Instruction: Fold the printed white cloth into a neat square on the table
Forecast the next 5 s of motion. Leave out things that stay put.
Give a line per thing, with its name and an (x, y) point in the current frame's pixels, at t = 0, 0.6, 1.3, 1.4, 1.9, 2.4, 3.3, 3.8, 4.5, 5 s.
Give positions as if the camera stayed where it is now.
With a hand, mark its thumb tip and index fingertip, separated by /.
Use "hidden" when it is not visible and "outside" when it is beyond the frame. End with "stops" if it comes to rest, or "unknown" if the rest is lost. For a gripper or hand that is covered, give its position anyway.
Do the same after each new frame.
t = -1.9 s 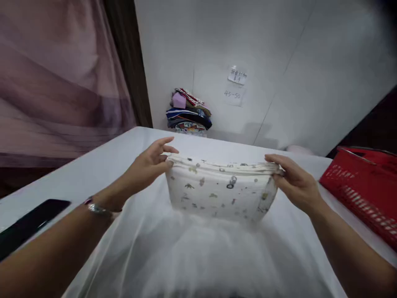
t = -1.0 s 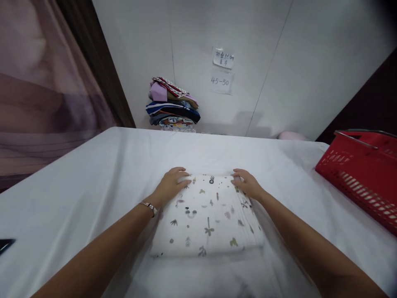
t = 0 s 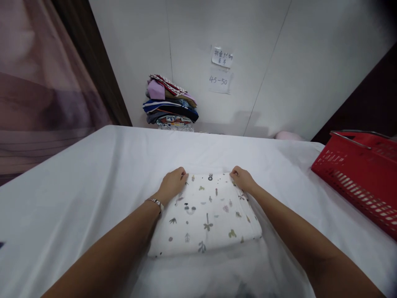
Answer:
printed white cloth: (207, 214) (207, 214) (207, 218) (207, 218) (207, 218) (207, 218) (206, 216) (204, 221) (205, 241) (206, 241)
left hand: (187, 175)/(185, 178) (187, 175)/(186, 178) (206, 194)/(206, 179) (206, 194)/(206, 179) (201, 192)/(197, 176) (201, 192)/(197, 177) (196, 181)/(195, 178) (195, 184)/(198, 179) (187, 196)/(185, 190) (178, 233)/(180, 229)
right hand: (232, 174)/(232, 175) (224, 174)/(224, 177) (206, 196)/(207, 179) (206, 196)/(207, 179) (216, 189)/(221, 174) (222, 190)/(227, 176) (225, 186)/(219, 177) (228, 188)/(224, 180) (236, 192)/(231, 185) (248, 230)/(243, 227)

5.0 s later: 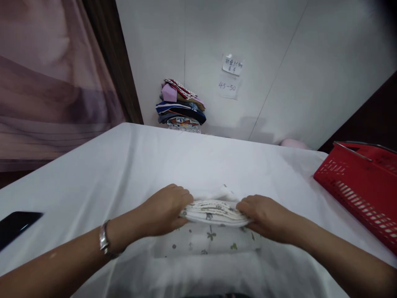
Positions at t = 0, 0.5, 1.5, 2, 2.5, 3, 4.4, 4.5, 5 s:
printed white cloth: (211, 223) (209, 217) (211, 219) (215, 224) (216, 227) (214, 226) (212, 224) (213, 223) (237, 128)
left hand: (187, 217)/(188, 215) (187, 217)/(189, 213) (182, 214)/(186, 213) (187, 208)/(189, 207) (186, 207)/(190, 204) (186, 205)/(193, 195) (188, 197)/(191, 195) (189, 194)/(191, 192) (196, 124)/(194, 120)
right hand: (247, 222)/(242, 219) (242, 207)/(235, 205) (229, 184)/(226, 184) (253, 214)/(254, 215) (255, 226)/(244, 218) (259, 235)/(248, 233) (252, 243)/(235, 214) (257, 228)/(240, 199) (266, 143)/(261, 121)

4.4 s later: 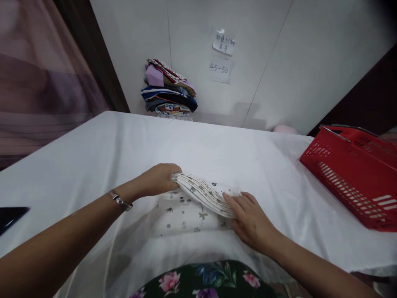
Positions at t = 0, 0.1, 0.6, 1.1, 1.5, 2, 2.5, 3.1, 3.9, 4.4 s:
printed white cloth: (200, 205) (200, 205) (216, 116) (200, 166) stops
left hand: (178, 184)/(181, 181) (178, 181)/(181, 178) (179, 109)/(178, 105) (184, 185)/(188, 178) (191, 175)/(192, 178) stops
right hand: (238, 219)/(222, 195) (242, 206)/(228, 182) (253, 128)/(247, 105) (235, 185)/(227, 176) (231, 175)/(228, 178) (235, 176)/(229, 179) (234, 176)/(228, 178) (238, 179)/(230, 179) (236, 180)/(233, 185) (238, 175)/(233, 177)

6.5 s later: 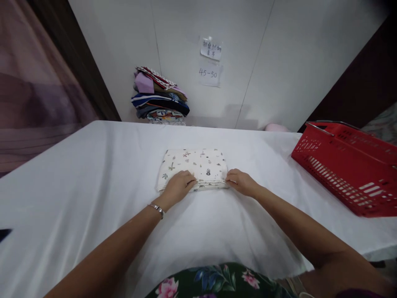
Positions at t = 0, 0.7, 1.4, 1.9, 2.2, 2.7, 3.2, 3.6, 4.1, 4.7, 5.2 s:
left hand: (196, 181)/(197, 185) (198, 183)/(198, 188) (187, 190)/(192, 190) (159, 191)/(162, 191) (163, 192)/(163, 182) (156, 192)/(160, 190) (185, 178)/(181, 169) (185, 179)/(181, 169) (191, 160)/(185, 153) (188, 162)/(182, 154) (188, 162)/(183, 154)
right hand: (228, 182)/(226, 184) (229, 184)/(225, 185) (207, 194)/(200, 182) (209, 194)/(201, 184) (208, 195)/(201, 184) (209, 195)/(201, 185) (209, 197)/(201, 186) (201, 162)/(205, 153) (203, 164)/(208, 156) (190, 157)/(195, 149) (200, 158)/(205, 151)

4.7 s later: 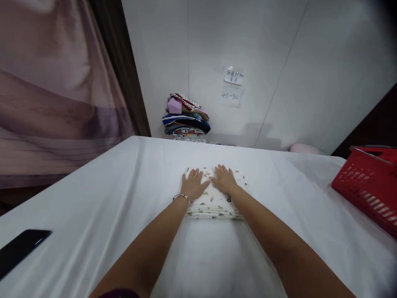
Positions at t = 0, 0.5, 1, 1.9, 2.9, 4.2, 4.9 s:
left hand: (208, 181)/(203, 172) (209, 181)/(203, 172) (206, 187)/(203, 178) (207, 212)/(209, 207) (209, 211)/(210, 210) (208, 211)/(209, 210) (208, 217)/(210, 211)
right hand: (211, 176)/(216, 168) (221, 178)/(226, 170) (226, 180)/(229, 173) (232, 213)/(226, 209) (233, 214)/(228, 211) (235, 213)/(229, 211) (236, 218)/(228, 210)

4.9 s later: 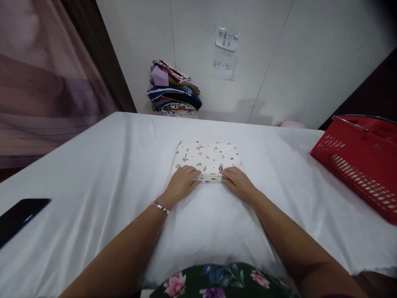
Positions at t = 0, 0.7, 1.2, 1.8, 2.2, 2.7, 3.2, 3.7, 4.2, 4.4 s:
left hand: (200, 180)/(202, 175) (199, 179)/(200, 177) (199, 178)/(198, 176) (204, 185)/(210, 175) (204, 179)/(207, 178) (190, 171)/(189, 163) (190, 171)/(189, 162) (190, 172)/(190, 163) (184, 151)/(180, 154) (185, 156)/(180, 154)
right hand: (224, 179)/(218, 173) (225, 178)/(220, 175) (225, 177)/(220, 175) (217, 162)/(218, 152) (222, 163)/(222, 155) (210, 155)/(214, 145) (201, 155)/(204, 147) (215, 151)/(218, 144) (223, 155)/(225, 148) (223, 155)/(224, 148)

